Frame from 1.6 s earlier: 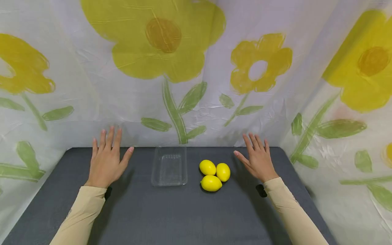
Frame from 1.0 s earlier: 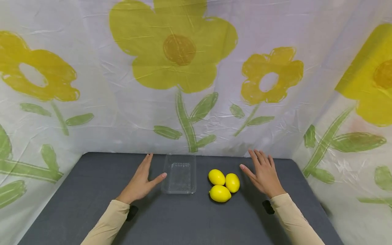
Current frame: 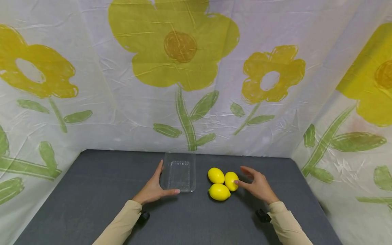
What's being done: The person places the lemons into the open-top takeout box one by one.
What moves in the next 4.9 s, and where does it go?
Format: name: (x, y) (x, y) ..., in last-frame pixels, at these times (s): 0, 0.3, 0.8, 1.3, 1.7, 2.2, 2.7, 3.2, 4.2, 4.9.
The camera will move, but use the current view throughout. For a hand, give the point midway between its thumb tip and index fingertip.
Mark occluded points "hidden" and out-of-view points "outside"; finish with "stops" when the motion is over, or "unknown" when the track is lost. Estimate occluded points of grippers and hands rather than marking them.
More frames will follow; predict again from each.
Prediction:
yellow lemon: (232, 181) (232, 181) (232, 181) (232, 181) (232, 182) (234, 179) (228, 169) (207, 165) (180, 168) (175, 173)
right hand: (234, 173) (232, 175) (228, 178) (227, 179) (227, 179) (229, 176) (223, 167) (203, 163) (176, 166) (170, 170)

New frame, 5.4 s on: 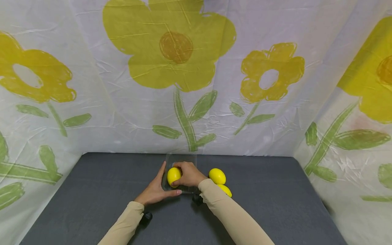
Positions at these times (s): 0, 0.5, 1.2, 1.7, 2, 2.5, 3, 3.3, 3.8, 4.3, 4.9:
yellow lemon: (225, 191) (225, 191) (225, 191) (225, 191) (225, 191) (225, 191) (218, 192) (218, 193) (218, 192) (218, 193) (210, 185)
right hand: (169, 174) (171, 173) (185, 167) (205, 173) (214, 179) (216, 189) (214, 192) (214, 192) (214, 192) (213, 192) (206, 184)

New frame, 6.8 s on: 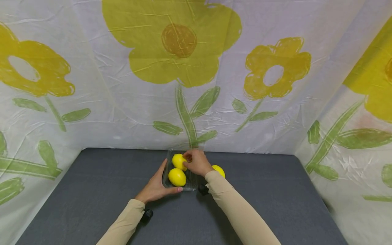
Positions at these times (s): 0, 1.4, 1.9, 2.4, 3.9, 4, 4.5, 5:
yellow lemon: (218, 172) (218, 172) (218, 172) (216, 173) (189, 167) stops
right hand: (179, 160) (204, 162) (212, 167) (210, 172) (183, 164) stops

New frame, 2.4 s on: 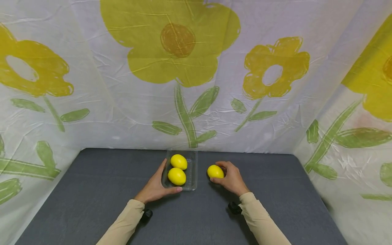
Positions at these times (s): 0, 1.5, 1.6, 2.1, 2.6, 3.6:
yellow lemon: (216, 173) (189, 166) stops
right hand: (210, 171) (182, 164) (182, 164) (183, 164) (183, 164) (183, 161)

